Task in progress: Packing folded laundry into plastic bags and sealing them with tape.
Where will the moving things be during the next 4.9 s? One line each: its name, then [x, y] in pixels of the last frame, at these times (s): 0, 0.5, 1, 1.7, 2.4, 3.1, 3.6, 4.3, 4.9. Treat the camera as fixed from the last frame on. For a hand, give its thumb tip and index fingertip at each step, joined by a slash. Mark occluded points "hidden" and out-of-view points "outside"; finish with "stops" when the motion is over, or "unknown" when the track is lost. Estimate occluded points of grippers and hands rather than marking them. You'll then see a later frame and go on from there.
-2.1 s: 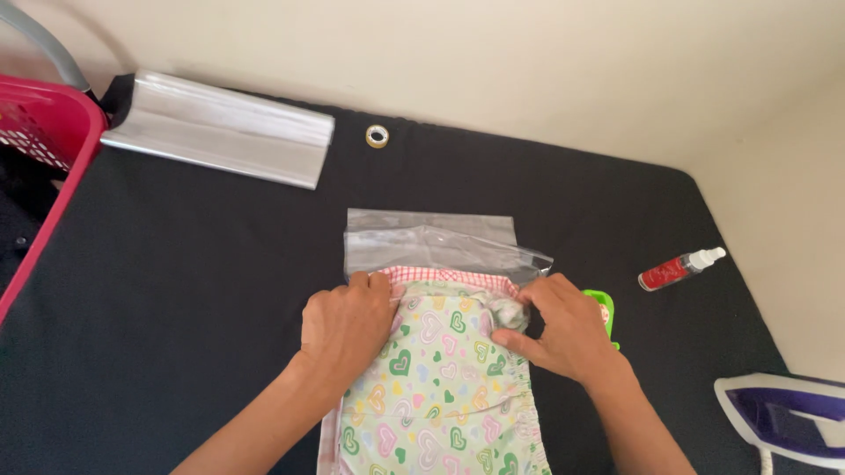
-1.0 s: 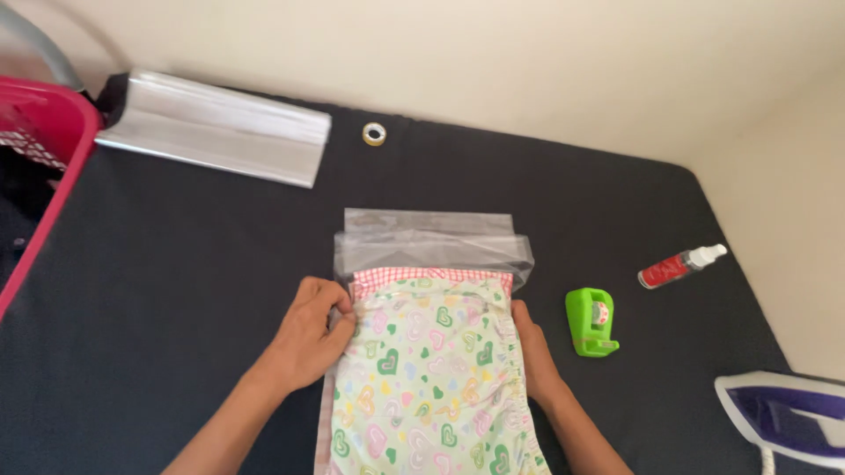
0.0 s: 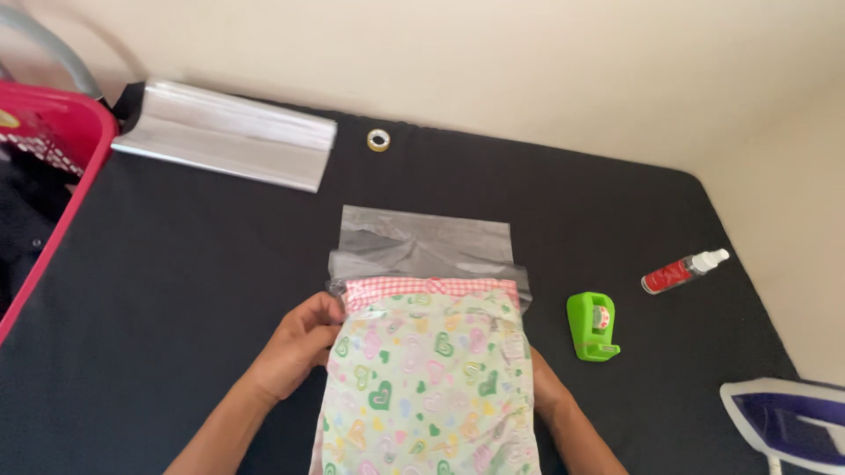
clear plastic bag: [428, 260] [425, 268] [427, 277] [425, 287] [427, 288] [415, 285] [419, 285] [414, 293] [402, 307]
left hand: [344, 326]/[342, 320] [335, 345]/[318, 333] [349, 354]/[346, 343] [344, 333]/[346, 332] [363, 339]/[338, 356] [349, 352]/[331, 356] [326, 350]/[321, 351] [332, 354]/[344, 361] [334, 424]/[320, 421]
right hand: [501, 336]/[488, 325] [490, 348]/[471, 350] [517, 339]/[524, 326] [531, 331]/[539, 323] [529, 343]/[536, 344] [512, 385]/[516, 374] [510, 384]/[511, 369] [496, 396]/[488, 374] [508, 391]/[509, 386]

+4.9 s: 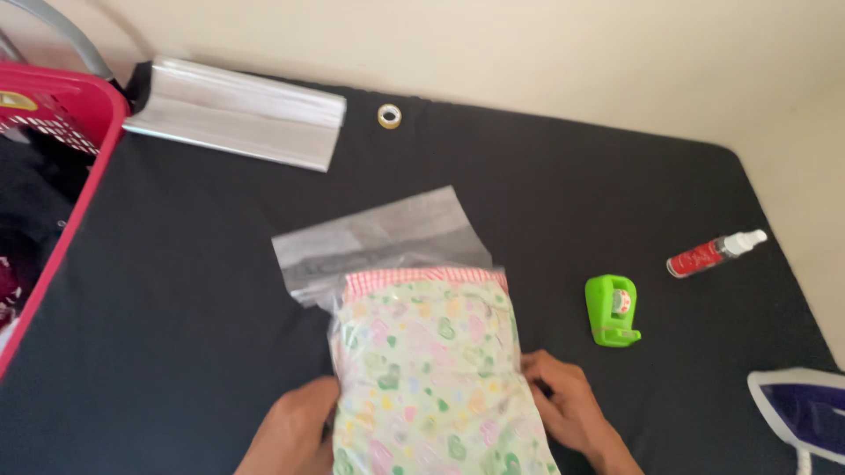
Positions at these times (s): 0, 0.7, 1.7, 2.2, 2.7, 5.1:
stack of folded clothes with heart print: [433, 375] [446, 360] [436, 373] [443, 377] [442, 375] [458, 378]
clear plastic bag: [413, 298] [442, 305] [436, 308] [439, 344] [438, 338] [458, 362]
left hand: [345, 415]/[331, 412] [352, 349]/[347, 329] [339, 370]/[333, 370] [339, 470]/[337, 457] [344, 418]/[343, 404] [317, 444]/[310, 423]
right hand: [521, 385]/[521, 379] [532, 398]/[534, 390] [537, 383]/[544, 378] [543, 469]/[542, 456] [530, 442]/[522, 411] [595, 454]/[593, 442]

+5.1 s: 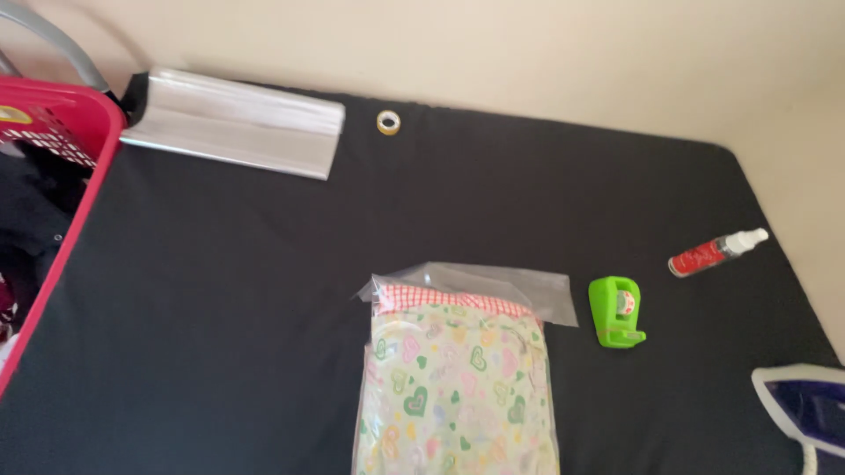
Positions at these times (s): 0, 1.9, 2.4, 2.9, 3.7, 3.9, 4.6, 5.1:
stack of folded clothes with heart print: [457, 385] [448, 382] [453, 383] [452, 387] [451, 394] [446, 394] [465, 340] [486, 450]
clear plastic bag: [457, 369] [446, 356] [452, 363] [452, 373] [452, 373] [447, 372] [465, 318] [488, 426]
left hand: [313, 458]/[306, 436] [346, 397]/[374, 385] [385, 420]/[350, 368] [354, 417]/[337, 375] [354, 312]/[366, 306] [374, 413]/[357, 363] [346, 401]/[334, 357] outside

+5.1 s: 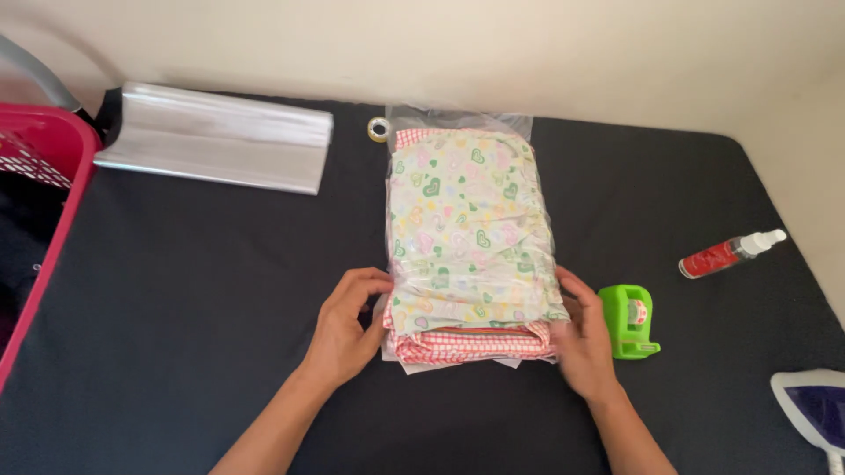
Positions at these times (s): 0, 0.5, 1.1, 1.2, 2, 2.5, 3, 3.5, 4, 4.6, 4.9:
stack of folded clothes with heart print: [470, 248] [461, 255] [462, 252] [463, 253] [456, 259] [459, 262] [459, 264] [474, 250] [470, 249] [440, 251] [429, 255]
clear plastic bag: [469, 227] [459, 232] [460, 229] [461, 231] [455, 235] [457, 240] [457, 241] [472, 228] [468, 226] [440, 227] [429, 236]
left hand: [387, 305]/[387, 284] [373, 311]/[375, 296] [387, 335]/[388, 322] [392, 339]/[391, 317] [398, 340]/[396, 325] [417, 344]/[405, 338] [373, 368]/[382, 314] [390, 322]/[400, 295] [400, 302]/[408, 286] [387, 323]/[367, 307] [367, 354]/[350, 335]
right hand: [546, 331]/[559, 274] [518, 345]/[542, 315] [534, 321]/[547, 321] [533, 317]/[547, 312] [516, 343]/[527, 326] [519, 343]/[522, 337] [512, 379]/[554, 282] [510, 342]/[557, 283] [526, 345]/[547, 279] [510, 315]/[517, 296] [504, 325]/[537, 289]

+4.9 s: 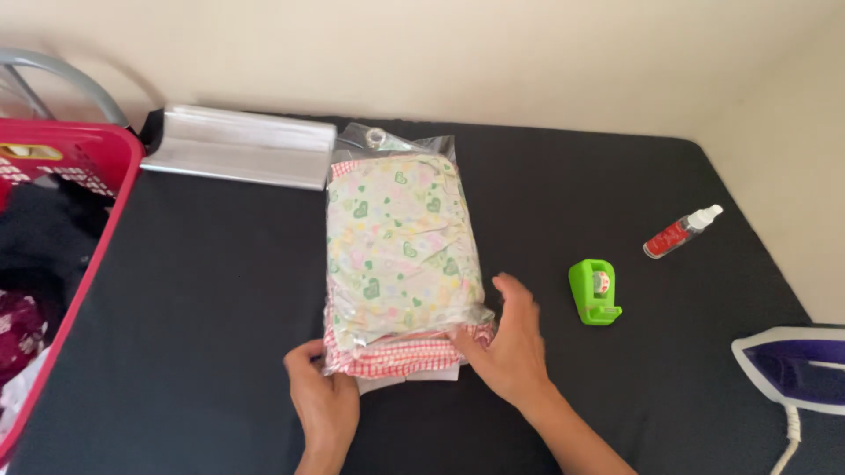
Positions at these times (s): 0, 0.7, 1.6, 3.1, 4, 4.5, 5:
stack of folded clothes with heart print: [403, 265] [396, 265] [411, 268] [418, 326] [419, 305] [420, 261] [409, 255]
clear plastic bag: [401, 247] [395, 252] [408, 259] [417, 314] [418, 294] [418, 263] [410, 256]
left hand: [340, 361]/[323, 344] [340, 373]/[322, 360] [358, 372]/[339, 349] [294, 411]/[292, 397] [362, 196]/[364, 204] [338, 268]/[325, 306] [349, 343]/[326, 350]
right hand: [461, 321]/[489, 285] [442, 336]/[446, 313] [496, 325]/[495, 314] unknown

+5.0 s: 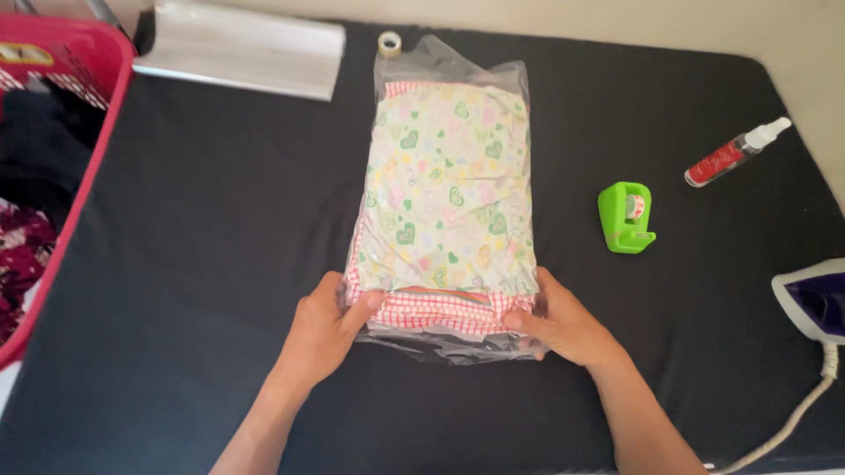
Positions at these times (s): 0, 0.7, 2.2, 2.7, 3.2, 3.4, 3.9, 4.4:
clear plastic bag: [446, 208] [440, 214] [439, 224] stops
green tape dispenser: [626, 218] [626, 218] [594, 237] [599, 240] [595, 236] [594, 237] [596, 235] [591, 227]
strip of clear tape: hidden hidden hidden hidden [627, 261] [627, 260] [622, 271] [669, 249]
left hand: [378, 295]/[353, 297] [370, 339]/[348, 304] [631, 310]/[584, 247] [621, 274]/[582, 218] [615, 271]/[576, 219] [612, 273]/[575, 220] [614, 272]/[575, 220] [650, 268]/[638, 252]
right hand: [505, 317]/[510, 282] [508, 332]/[508, 274] [611, 248]/[621, 241] [617, 244]/[609, 242] [637, 262]/[626, 257] [639, 265]/[628, 260] [632, 276]/[628, 279] [703, 276]/[667, 260]

